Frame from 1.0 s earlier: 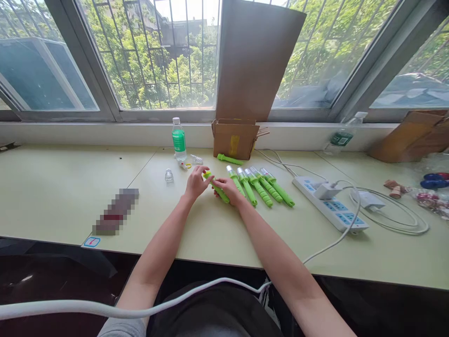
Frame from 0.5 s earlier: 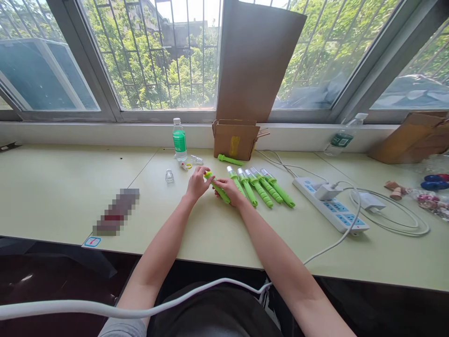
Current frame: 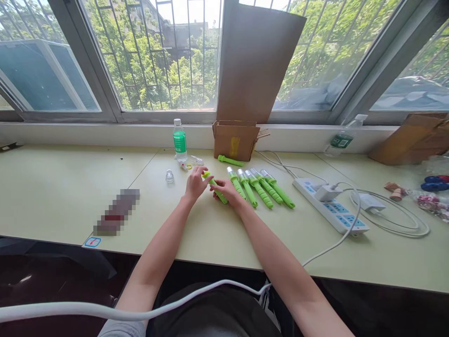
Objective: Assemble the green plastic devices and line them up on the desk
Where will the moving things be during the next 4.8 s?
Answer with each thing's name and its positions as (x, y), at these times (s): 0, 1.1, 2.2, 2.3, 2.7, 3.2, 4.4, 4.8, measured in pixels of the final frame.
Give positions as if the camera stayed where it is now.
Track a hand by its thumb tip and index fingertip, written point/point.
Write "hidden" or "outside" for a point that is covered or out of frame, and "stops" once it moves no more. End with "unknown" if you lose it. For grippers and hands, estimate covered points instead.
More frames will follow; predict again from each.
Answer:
right hand: (211, 185)/(211, 188) (213, 184)/(213, 188) (213, 184)/(212, 183) (213, 184)/(212, 182) (214, 184)/(212, 183) (214, 182)/(214, 185) (215, 180)/(211, 184) (218, 178)/(213, 181)

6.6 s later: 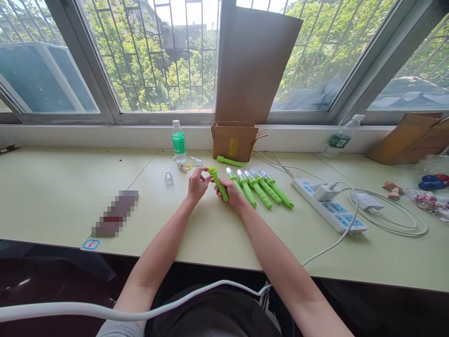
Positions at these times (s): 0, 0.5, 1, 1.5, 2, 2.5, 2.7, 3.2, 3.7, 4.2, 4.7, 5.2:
right hand: (219, 179)/(213, 182) (218, 179)/(213, 183) (218, 179)/(212, 182) (218, 179)/(212, 183) (217, 180)/(213, 184) (212, 183)/(214, 186) (213, 183)/(214, 186) (213, 182)/(213, 185) (210, 182)/(212, 189) (211, 182)/(213, 188) stops

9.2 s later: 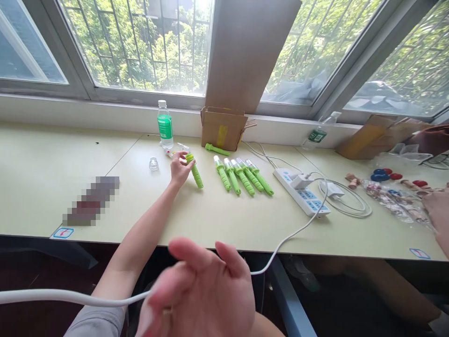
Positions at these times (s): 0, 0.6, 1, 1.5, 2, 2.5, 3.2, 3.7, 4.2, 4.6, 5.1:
left hand: (193, 162)/(186, 155) (195, 162)/(188, 155) (195, 163)/(188, 155) (195, 162)/(189, 156) (195, 163)/(189, 155) (196, 163)/(189, 155) (196, 163)/(190, 156) (195, 163)/(190, 156) (198, 163)/(193, 157) (201, 164)/(196, 158) (200, 164)/(197, 159)

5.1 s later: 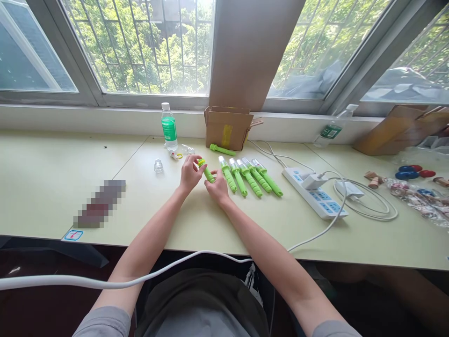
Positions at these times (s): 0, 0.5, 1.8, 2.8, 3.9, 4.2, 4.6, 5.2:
right hand: (208, 182)/(209, 175) (206, 179)/(210, 178) (205, 176)/(206, 180) (208, 174)/(206, 180) stops

